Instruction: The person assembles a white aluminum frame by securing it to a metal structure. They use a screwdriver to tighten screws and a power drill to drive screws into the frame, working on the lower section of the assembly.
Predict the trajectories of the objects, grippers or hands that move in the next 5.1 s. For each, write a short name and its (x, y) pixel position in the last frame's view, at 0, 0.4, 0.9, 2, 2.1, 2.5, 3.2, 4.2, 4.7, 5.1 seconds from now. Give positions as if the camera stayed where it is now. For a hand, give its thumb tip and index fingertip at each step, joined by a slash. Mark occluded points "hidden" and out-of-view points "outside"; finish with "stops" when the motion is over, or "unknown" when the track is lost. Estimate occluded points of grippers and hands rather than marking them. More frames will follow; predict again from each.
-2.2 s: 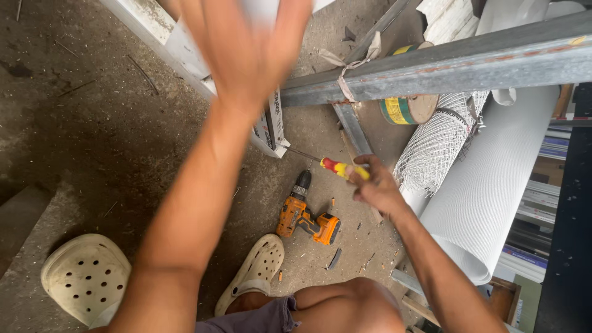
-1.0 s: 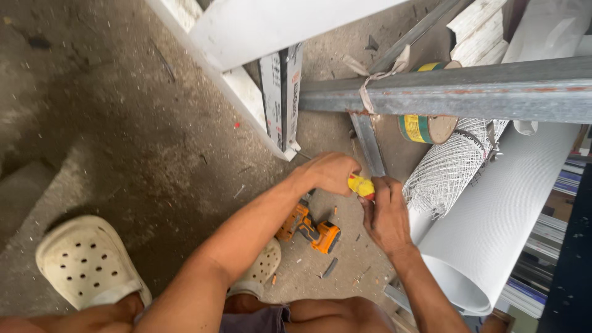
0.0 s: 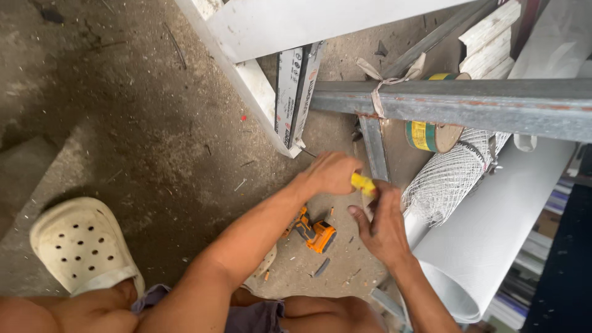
left hand: (349, 187)/(354, 175) (345, 193)/(352, 179) (348, 185)/(351, 172) (346, 183)/(349, 174) (344, 187)/(348, 177) (346, 183)/(349, 172) (344, 179)/(346, 173) (332, 173)/(335, 163) (325, 169)/(328, 159) (282, 145)/(267, 127)
right hand: (360, 202)/(374, 184) (361, 197)/(359, 201) (364, 191)/(370, 188) (359, 188)/(367, 179) (361, 180)/(367, 179) (354, 192)/(363, 178) (360, 181)/(363, 186) (357, 191)/(370, 180) (350, 192)/(365, 175) (360, 193)/(377, 173)

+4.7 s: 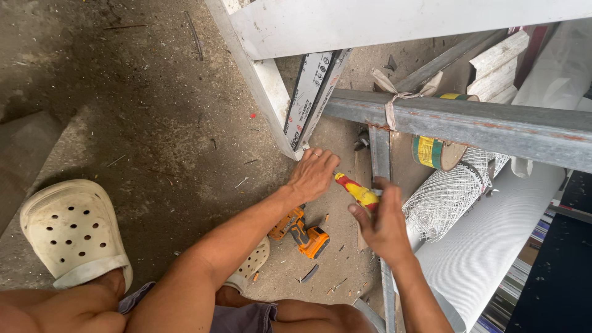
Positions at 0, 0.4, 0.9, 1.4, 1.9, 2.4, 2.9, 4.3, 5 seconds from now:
left hand: (329, 172)/(334, 163) (292, 143)/(280, 123) (279, 140)/(276, 122) (280, 133)/(279, 100) (343, 185)/(343, 179) (341, 196)/(347, 184) (346, 192)/(356, 180) (342, 194)/(354, 179) (344, 186)/(354, 170)

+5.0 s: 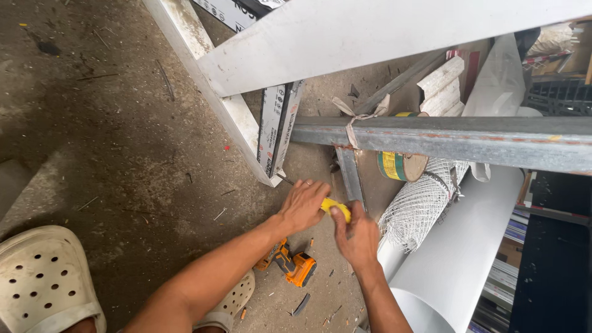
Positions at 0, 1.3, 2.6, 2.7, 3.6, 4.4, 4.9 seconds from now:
yellow and red screwdriver: (317, 200) (324, 198) (319, 205) (318, 205) (309, 211) (307, 208) (305, 206)
left hand: (322, 208)/(329, 191) (321, 211)/(329, 189) (323, 215)/(331, 200) (322, 214)/(330, 198) (307, 212)/(307, 203) (282, 184)/(278, 167) (283, 144)/(266, 116)
right hand: (331, 211)/(345, 203) (335, 218)/(347, 204) (336, 209)/(340, 206) (331, 212)/(341, 202) (320, 221)/(325, 213) (314, 213)/(318, 211) (314, 215)/(313, 210)

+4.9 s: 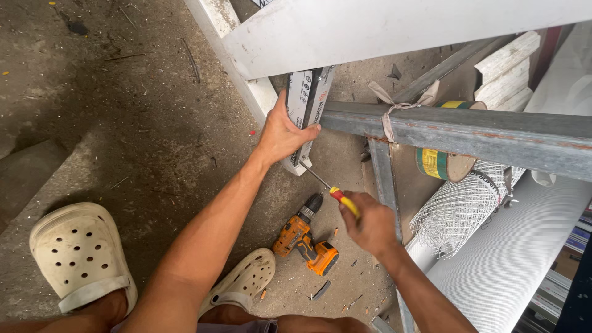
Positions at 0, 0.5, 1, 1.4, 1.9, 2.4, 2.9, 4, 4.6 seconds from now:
yellow and red screwdriver: (336, 193) (332, 195) (331, 188) (330, 194) (333, 193) (291, 238) (241, 230) (241, 230) hidden
orange and black cordless drill: (302, 239) (302, 239) (302, 239) (302, 239) (302, 239) (302, 239) (305, 245) (297, 246) (207, 145)
left hand: (318, 128)/(303, 96) (317, 127)/(300, 95) (316, 125)/(299, 95) (315, 123)/(296, 97) (313, 127)/(295, 98) (313, 130)/(291, 92) (308, 130)/(290, 105) (169, 159)/(172, 144) (173, 173)/(179, 152)
right hand: (345, 204)/(344, 198) (339, 208)/(341, 200) (341, 210)/(337, 195) (333, 208)/(340, 191) (337, 199)/(334, 192) (294, 255)/(297, 236) (300, 242)/(310, 231) (292, 263)/(303, 227) (175, 184)/(204, 138)

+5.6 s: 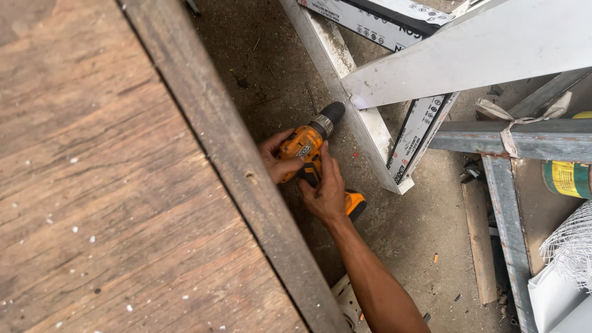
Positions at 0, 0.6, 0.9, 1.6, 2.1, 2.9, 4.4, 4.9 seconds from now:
orange and black cordless drill: (310, 162) (300, 155) (300, 155) (300, 154) (300, 153) (304, 149) (300, 210) (300, 212)
left hand: (299, 162)/(293, 136) (294, 147)/(289, 124) (293, 147)/(288, 124) (293, 146)/(288, 124) (294, 144)/(289, 124) (298, 139)/(292, 120) (342, 89)/(353, 70) (340, 91)/(350, 74)
right hand: (302, 182)/(327, 144) (292, 174)/(320, 136) (290, 174)/(319, 135) (292, 173)/(320, 134) (292, 173)/(320, 135) (297, 169)/(327, 129) (297, 231)/(318, 193) (297, 230)/(318, 194)

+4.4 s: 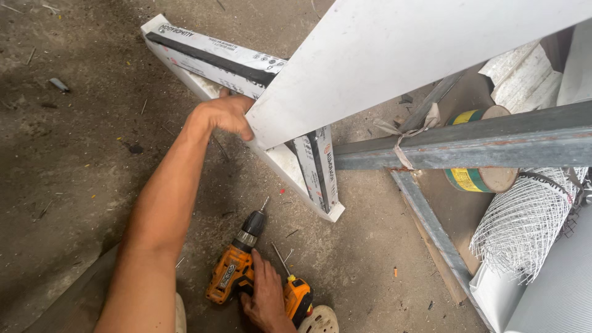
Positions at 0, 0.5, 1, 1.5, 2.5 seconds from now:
left hand: (248, 141)/(258, 116) (246, 144)/(257, 120) (247, 143)/(257, 106) (245, 145)/(254, 110) (235, 133)/(246, 109)
right hand: (245, 296)/(257, 250) (244, 296)/(258, 249) (242, 295)/(258, 249) (256, 150)/(284, 134) (252, 165)/(281, 142)

